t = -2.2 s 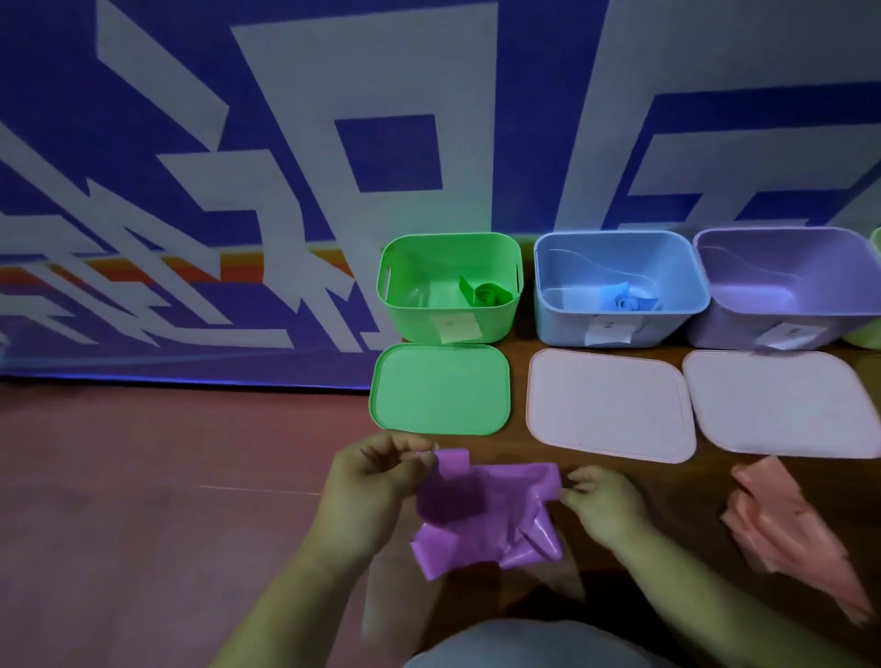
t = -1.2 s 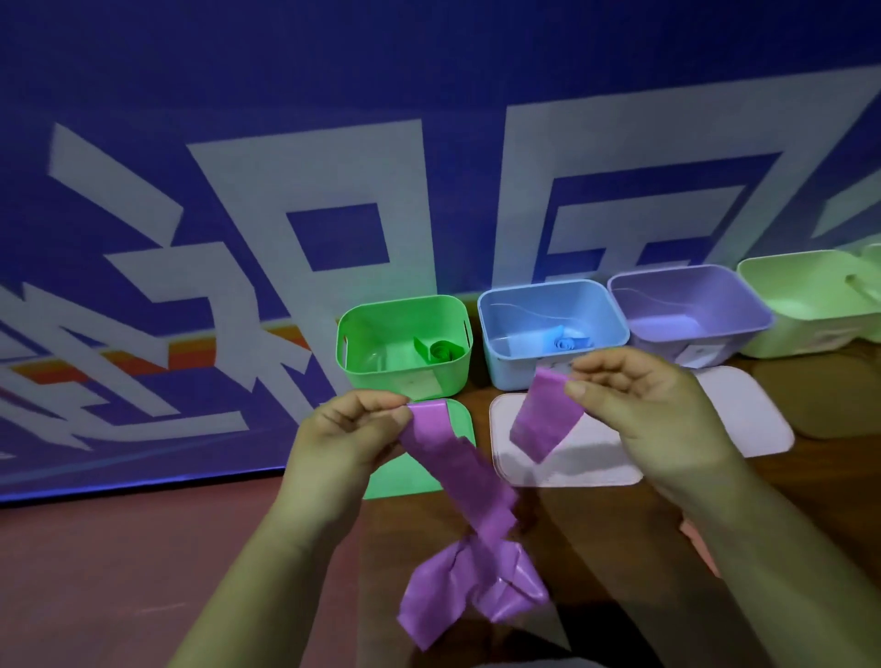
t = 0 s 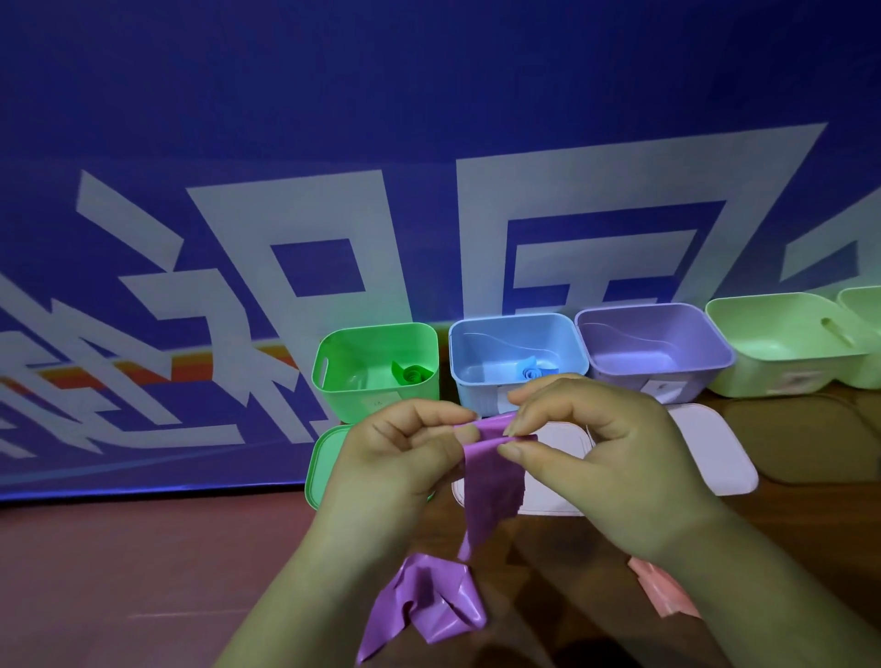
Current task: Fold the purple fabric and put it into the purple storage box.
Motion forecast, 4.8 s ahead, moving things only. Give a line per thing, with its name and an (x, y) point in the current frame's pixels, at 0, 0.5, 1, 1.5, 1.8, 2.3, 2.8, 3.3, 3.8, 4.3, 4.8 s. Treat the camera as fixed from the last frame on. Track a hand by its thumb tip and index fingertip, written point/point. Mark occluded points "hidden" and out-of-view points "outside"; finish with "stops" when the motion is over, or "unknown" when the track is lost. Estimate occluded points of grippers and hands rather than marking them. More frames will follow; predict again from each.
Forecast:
purple fabric band: (482, 512) (474, 528) (402, 523) (357, 566) (369, 584) (371, 594) (385, 610) (387, 613) (389, 615) (391, 604) (385, 510)
left hand: (472, 438)/(480, 423) (446, 429)/(463, 419) (404, 453)/(407, 436) (318, 490)/(320, 483) (307, 515)/(310, 509) (304, 530)/(306, 527) (329, 536)/(332, 531) (333, 543)/(337, 540) (331, 546)/(336, 542) (338, 509)/(344, 502) (380, 446)/(382, 437)
right hand: (501, 446)/(510, 426) (485, 431)/(492, 417) (434, 448)/(433, 429) (466, 567)/(460, 558) (464, 609)/(467, 591) (499, 589)/(503, 570) (522, 584)/(516, 565) (500, 591)/(492, 567) (501, 600)/(505, 586) (514, 546)/(496, 529) (515, 448)/(501, 436)

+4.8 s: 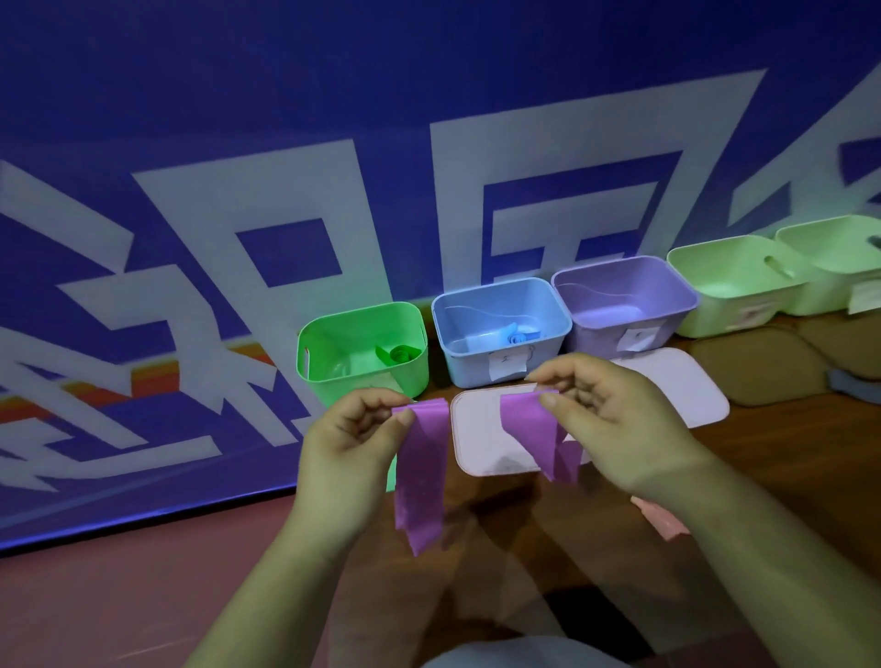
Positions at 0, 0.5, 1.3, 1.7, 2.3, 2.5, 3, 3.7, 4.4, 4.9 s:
purple fabric band: (424, 475) (555, 445) (603, 409) (594, 403) (555, 383) (550, 388) (538, 394) (525, 394) (530, 380) (557, 385)
left hand: (405, 414)/(407, 405) (487, 353)/(491, 343) (551, 331)/(569, 322) (581, 342)/(565, 324) (518, 323)/(540, 308) (515, 303)/(531, 290) (490, 293)/(505, 283) (463, 292)/(480, 280) (506, 328)/(514, 311) (527, 338)/(531, 324)
right hand: (542, 395)/(529, 385) (576, 375)/(586, 339) (597, 333)/(612, 320) (585, 331)/(596, 307) (558, 387)/(582, 357) (550, 429)/(568, 404) (561, 462)/(557, 447) (571, 478)/(563, 442) (571, 415)/(573, 381) (567, 344)/(576, 306)

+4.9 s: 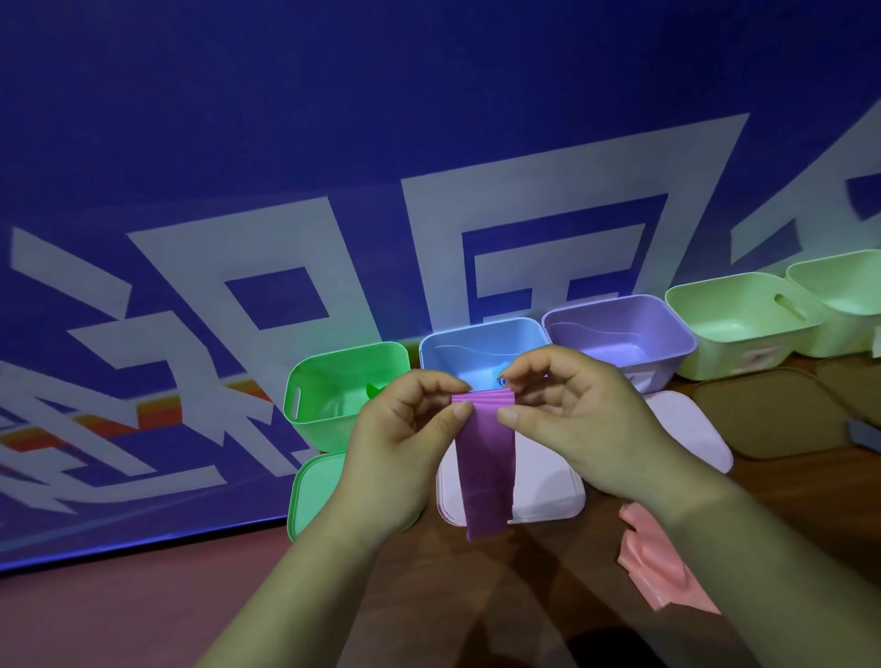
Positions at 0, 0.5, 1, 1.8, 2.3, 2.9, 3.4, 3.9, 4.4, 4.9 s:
purple fabric band: (486, 461) (471, 478) (478, 485) (496, 480) (520, 480) (524, 465) (514, 465) (507, 433) (505, 438) (509, 429)
left hand: (463, 408)/(465, 395) (458, 405)/(455, 393) (462, 424)/(458, 393) (485, 426)/(479, 392) (503, 423)/(493, 384) (510, 418)/(509, 381) (506, 410)/(513, 374) (504, 398)/(503, 356) (504, 389)/(500, 355) (499, 397)/(501, 359)
right hand: (498, 418)/(502, 382) (487, 407)/(485, 385) (492, 409)/(491, 392) (498, 407)/(499, 382) (522, 395)/(526, 380) (533, 398)/(526, 379) (526, 414)/(519, 373) (524, 391)/(518, 359) (517, 378)/(510, 363) (517, 365)/(510, 365)

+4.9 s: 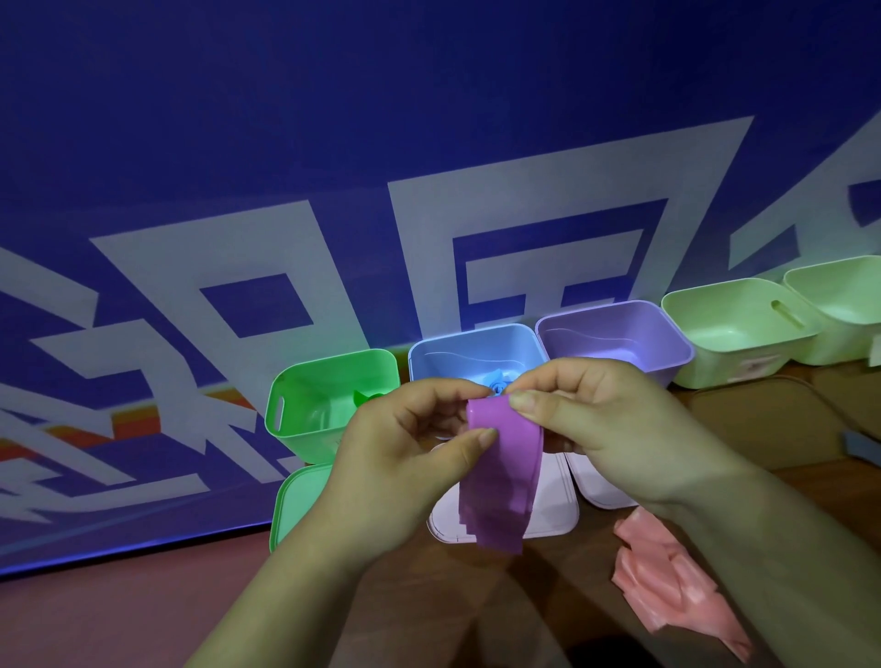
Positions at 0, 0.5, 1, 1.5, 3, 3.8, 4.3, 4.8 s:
purple fabric band: (501, 471) (508, 487) (519, 482) (571, 498) (735, 481) (726, 459) (734, 443) (726, 438)
left hand: (490, 435)/(493, 393) (498, 432)/(492, 397) (509, 434)/(502, 390) (564, 445)/(562, 398) (721, 417)/(697, 370) (723, 411)/(709, 359) (713, 393)/(693, 352) (716, 411)/(695, 346)
right hand: (510, 398)/(502, 398) (500, 434)/(505, 397) (527, 447)/(524, 404) (583, 441)/(576, 404) (738, 429)/(726, 372) (746, 386)/(698, 367) (734, 412)/(720, 354) (755, 403)/(718, 351)

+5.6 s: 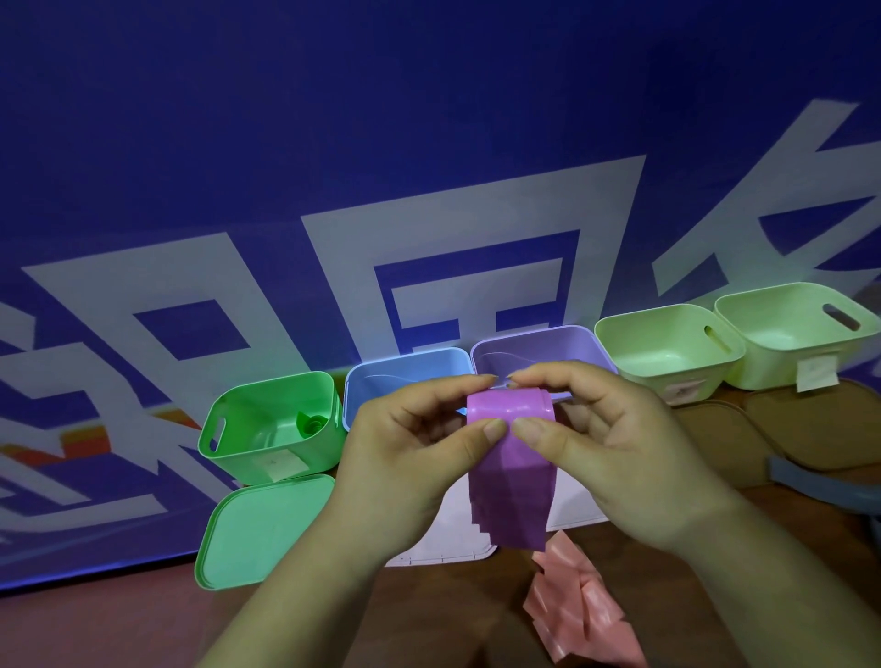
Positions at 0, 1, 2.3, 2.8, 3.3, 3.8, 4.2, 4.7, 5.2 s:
purple fabric band: (512, 466) (519, 473) (517, 473) (514, 476) (509, 482) (519, 478) (510, 498) (379, 571) (233, 628)
left hand: (506, 429)/(495, 381) (516, 435)/(507, 375) (513, 440)/(504, 376) (508, 434)/(494, 378) (501, 437)/(500, 381) (515, 453)/(506, 383) (501, 451)/(493, 396) (367, 509)/(385, 436) (227, 601)/(253, 491)
right hand: (511, 425)/(509, 382) (525, 420)/(522, 378) (531, 434)/(523, 373) (522, 436)/(515, 380) (532, 452)/(524, 385) (528, 446)/(524, 393) (522, 448)/(513, 398) (400, 532)/(393, 444) (263, 584)/(269, 505)

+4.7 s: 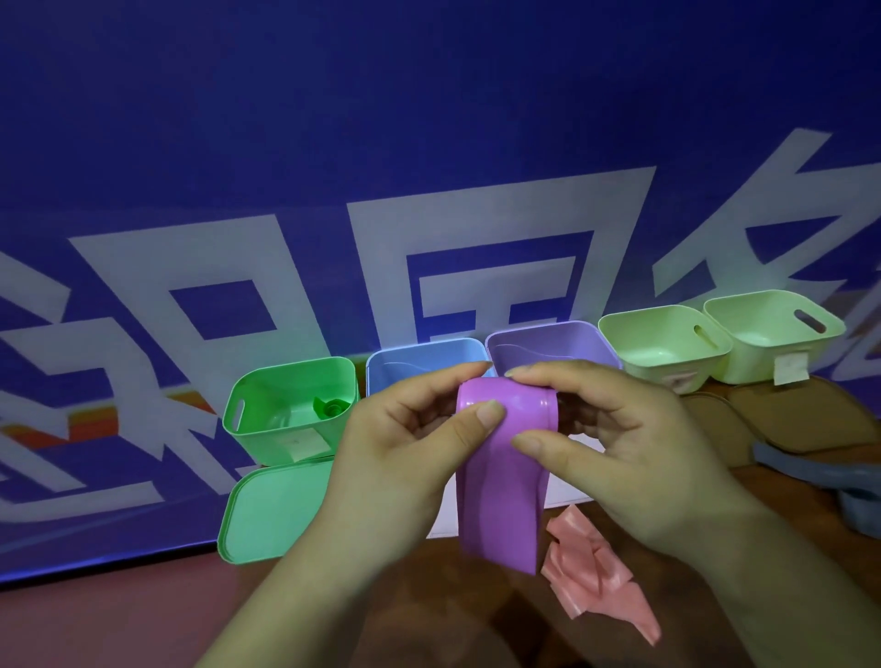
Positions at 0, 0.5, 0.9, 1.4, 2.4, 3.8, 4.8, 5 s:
purple fabric band: (504, 470) (392, 511) (335, 516) (303, 497) (295, 476) (299, 466) (315, 458) (311, 453)
left hand: (493, 422)/(492, 371) (391, 487)/(396, 407) (322, 479)/(341, 421) (305, 456)/(324, 402) (297, 449)/(300, 393) (283, 449)/(307, 384) (307, 464)/(313, 400) (299, 454)/(308, 391)
right hand: (525, 436)/(513, 370) (415, 477)/(415, 416) (364, 470)/(367, 424) (328, 468)/(340, 403) (306, 452)/(330, 383) (314, 456)/(329, 383) (340, 435)/(344, 395) (323, 449)/(343, 387)

